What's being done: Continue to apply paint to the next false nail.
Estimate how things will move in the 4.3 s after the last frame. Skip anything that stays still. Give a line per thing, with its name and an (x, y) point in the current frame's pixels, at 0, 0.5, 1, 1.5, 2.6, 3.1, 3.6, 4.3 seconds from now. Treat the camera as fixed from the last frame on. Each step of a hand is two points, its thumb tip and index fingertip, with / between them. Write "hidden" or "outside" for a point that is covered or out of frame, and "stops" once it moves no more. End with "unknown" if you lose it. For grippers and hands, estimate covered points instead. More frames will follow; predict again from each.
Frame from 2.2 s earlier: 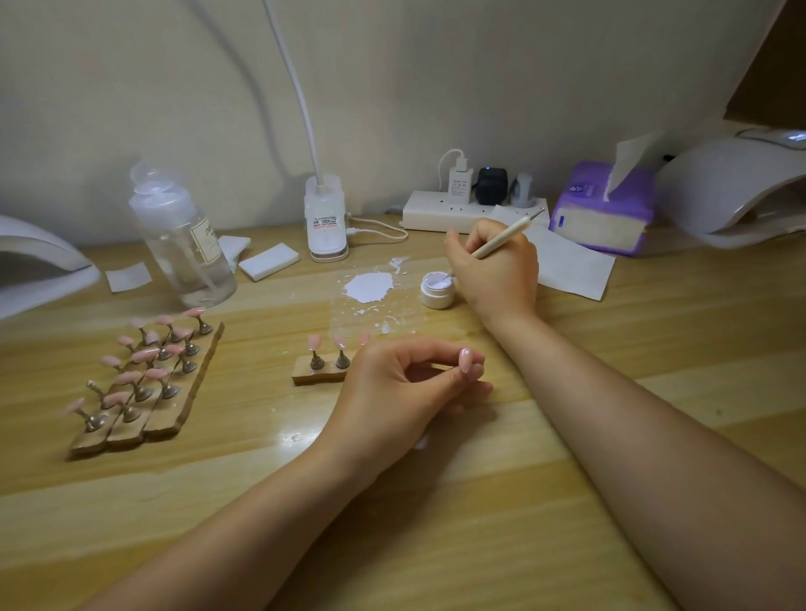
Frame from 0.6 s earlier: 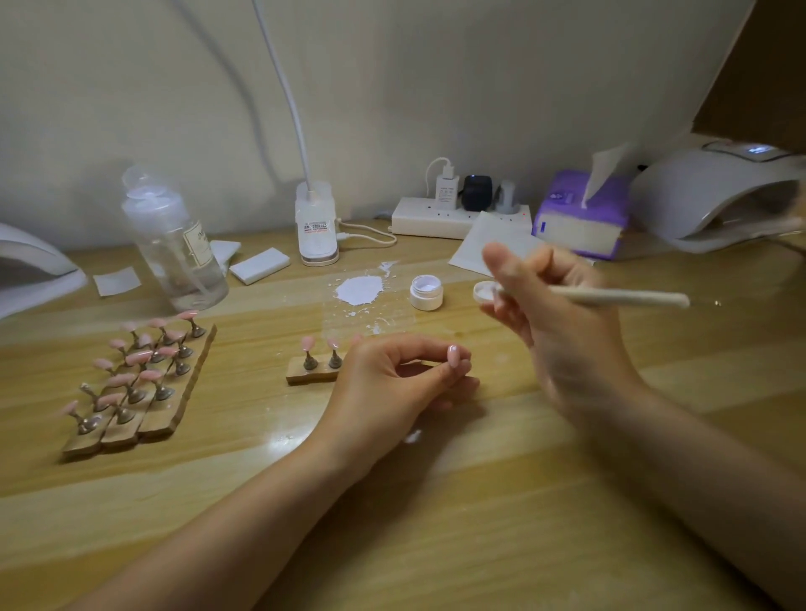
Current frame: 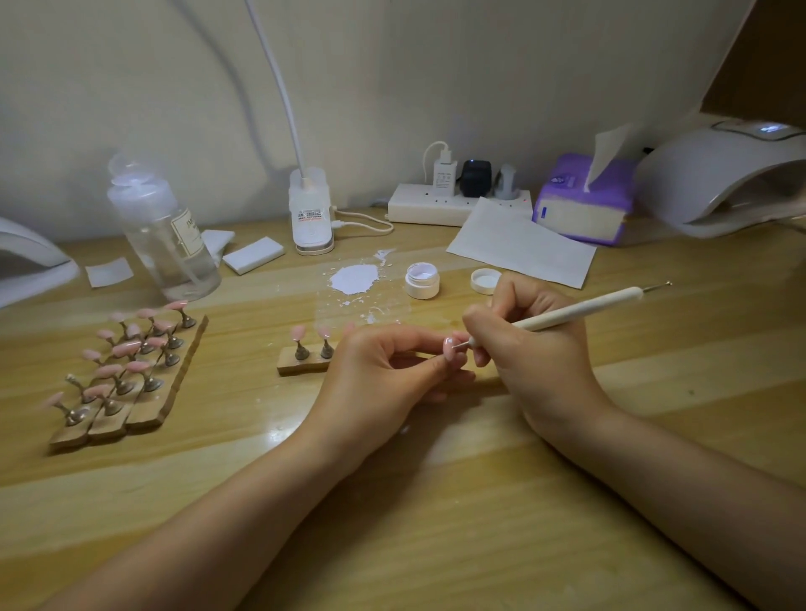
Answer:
white dotting tool: (562, 315) (557, 314) (555, 315) (556, 313) (554, 314) (564, 314) (600, 248) (479, 231)
left hand: (477, 349)/(493, 345) (477, 351)/(494, 344) (474, 353)/(487, 355) (475, 352)/(489, 351) (473, 353)/(483, 353) (473, 350)/(486, 349) (470, 352)/(476, 351) (470, 350)/(474, 356)
right hand: (460, 315)/(497, 331) (451, 314)/(496, 331) (449, 315)/(494, 334) (456, 315)/(494, 332) (455, 315)/(495, 331) (462, 296)/(506, 324) (510, 193)/(522, 244) (423, 225)/(447, 258)

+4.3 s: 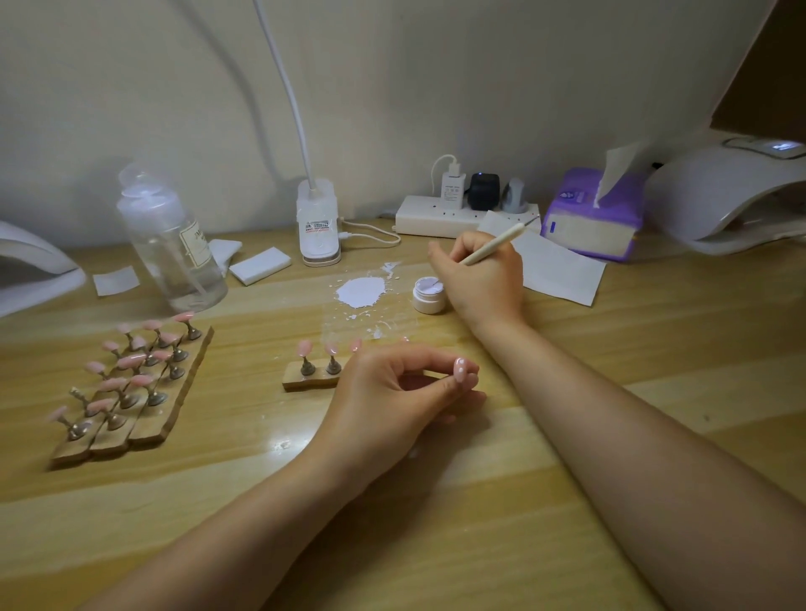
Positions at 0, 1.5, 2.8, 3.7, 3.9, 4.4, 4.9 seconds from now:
white dotting tool: (489, 247) (582, 350) (571, 343) stops
left hand: (481, 373)/(484, 378) (482, 374)/(494, 375) (488, 376)/(498, 368) (484, 379)/(497, 373) (484, 376)/(496, 379) (480, 375)/(494, 377) (483, 376)/(495, 373)
right hand: (432, 240)/(455, 273) (466, 335)/(507, 361) (460, 342)/(505, 364) stops

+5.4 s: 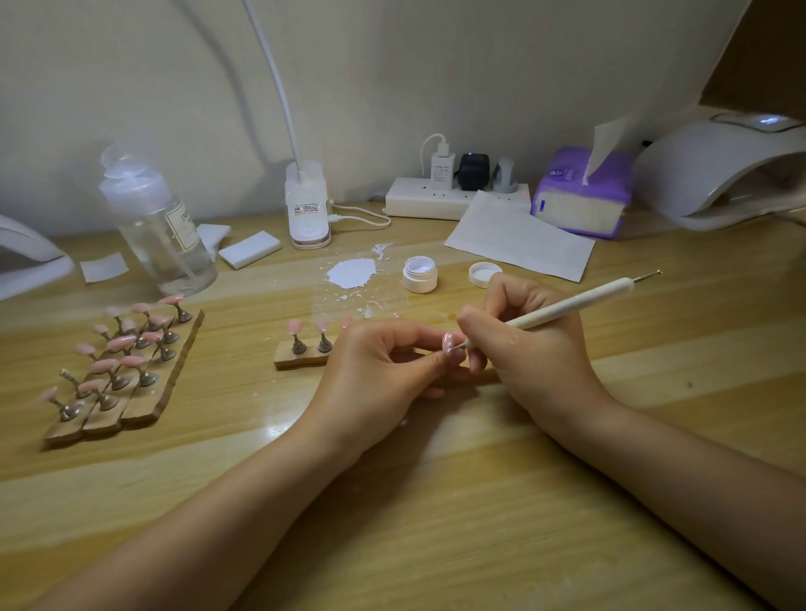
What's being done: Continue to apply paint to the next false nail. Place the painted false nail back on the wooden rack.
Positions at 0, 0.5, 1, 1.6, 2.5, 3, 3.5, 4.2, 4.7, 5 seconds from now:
white dotting tool: (554, 309) (556, 309) (559, 307) (555, 308) (557, 307) (558, 306) (558, 306) (578, 302) stops
pink false nail on metal stand: (448, 344) (448, 344) (448, 345) (449, 346) (451, 348) (450, 348) (450, 348) (453, 350) (410, 273) (341, 242)
left hand: (473, 347)/(487, 345) (471, 348)/(484, 353) (472, 347)/(485, 349) (474, 349)/(486, 353) (471, 351)/(487, 349) (472, 352)/(486, 347) (473, 351)/(488, 349) (472, 353)/(479, 348) (425, 266)/(422, 242) (366, 250)/(325, 174)
right hand: (451, 314)/(486, 336) (451, 314)/(489, 337) (457, 302)/(492, 325) (454, 310)/(492, 330) (458, 301)/(492, 322) (456, 303)/(488, 324) (457, 301)/(492, 323) (480, 256)/(508, 309) stops

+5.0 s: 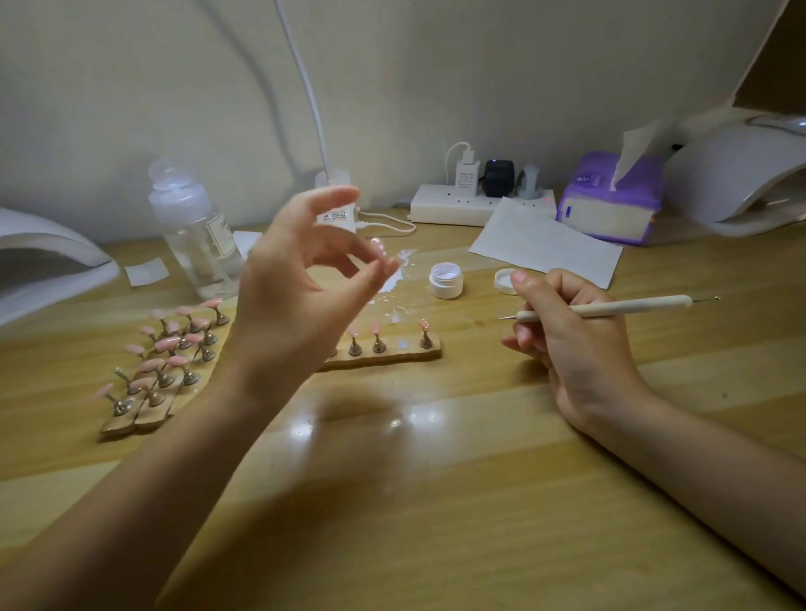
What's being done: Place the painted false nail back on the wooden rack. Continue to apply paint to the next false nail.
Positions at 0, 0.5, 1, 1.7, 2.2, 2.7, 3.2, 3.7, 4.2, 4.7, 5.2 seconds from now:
white dotting tool: (604, 309) (601, 308) (603, 306) (544, 317) (527, 304) (575, 308) (623, 267) (509, 230) (494, 232) stops
pink false nail on metal stand: (379, 252) (401, 325) stops
pink false nail on metal stand: (378, 336) (378, 336) (378, 336) (375, 330) (377, 285) (472, 338) (505, 350) (492, 346) stops
left hand: (400, 259)/(363, 187) (409, 328)/(407, 261) (407, 340)/(400, 292) (392, 339)/(378, 340) (376, 297)/(380, 297) (485, 342)/(495, 325) (521, 363)/(518, 364) (501, 354)/(509, 355) stops
right hand: (508, 266)/(534, 317) (506, 268)/(534, 316) (512, 256)/(528, 304) (489, 278)/(496, 287) (522, 275)/(514, 252) (520, 269)/(563, 295) (526, 216)/(541, 258) (436, 210)/(470, 246) (438, 227)/(464, 260) stops

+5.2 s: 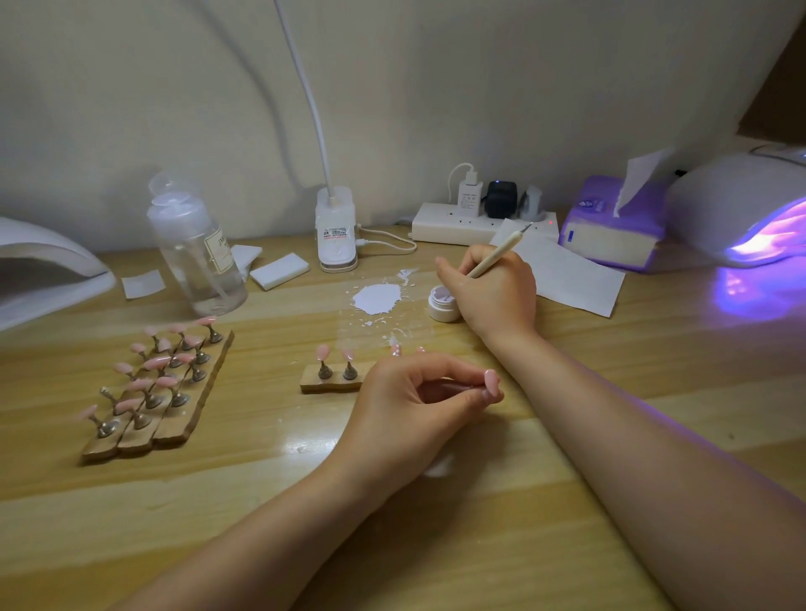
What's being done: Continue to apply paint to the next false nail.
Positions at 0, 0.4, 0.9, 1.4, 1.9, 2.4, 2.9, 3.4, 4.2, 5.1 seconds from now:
white dotting tool: (491, 258) (508, 259) (601, 262) (610, 351) (595, 348) stops
left hand: (503, 388)/(513, 393) (500, 386)/(510, 397) (494, 384)/(498, 387) (496, 389)/(501, 396) (496, 390)/(502, 392) (490, 391)/(498, 393) (488, 395)/(498, 394) (494, 391)/(501, 391) stops
right hand: (439, 252)/(462, 285) (445, 234)/(473, 274) (522, 196)/(504, 261) (500, 312)/(537, 365) (485, 342)/(528, 358) stops

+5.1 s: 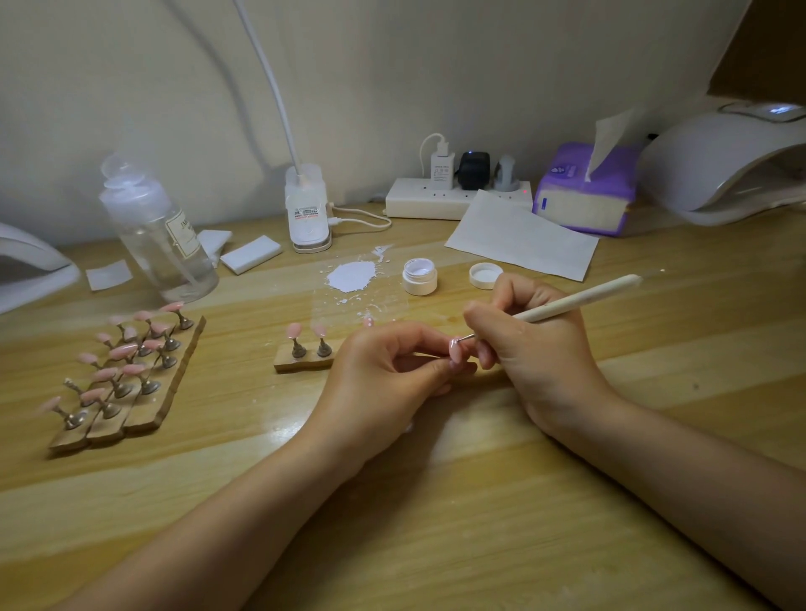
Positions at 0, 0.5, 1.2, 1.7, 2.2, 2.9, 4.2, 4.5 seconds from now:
white dotting tool: (560, 305) (576, 303) (579, 243) (483, 227) (466, 232) (481, 228) (569, 319) (571, 324)
right hand: (455, 312)/(500, 323) (470, 286)/(508, 316) (477, 192)/(496, 240) (422, 204)/(453, 242) (416, 226)/(442, 257) (424, 210)/(451, 245) (451, 290)/(496, 320) (453, 318)/(503, 329)

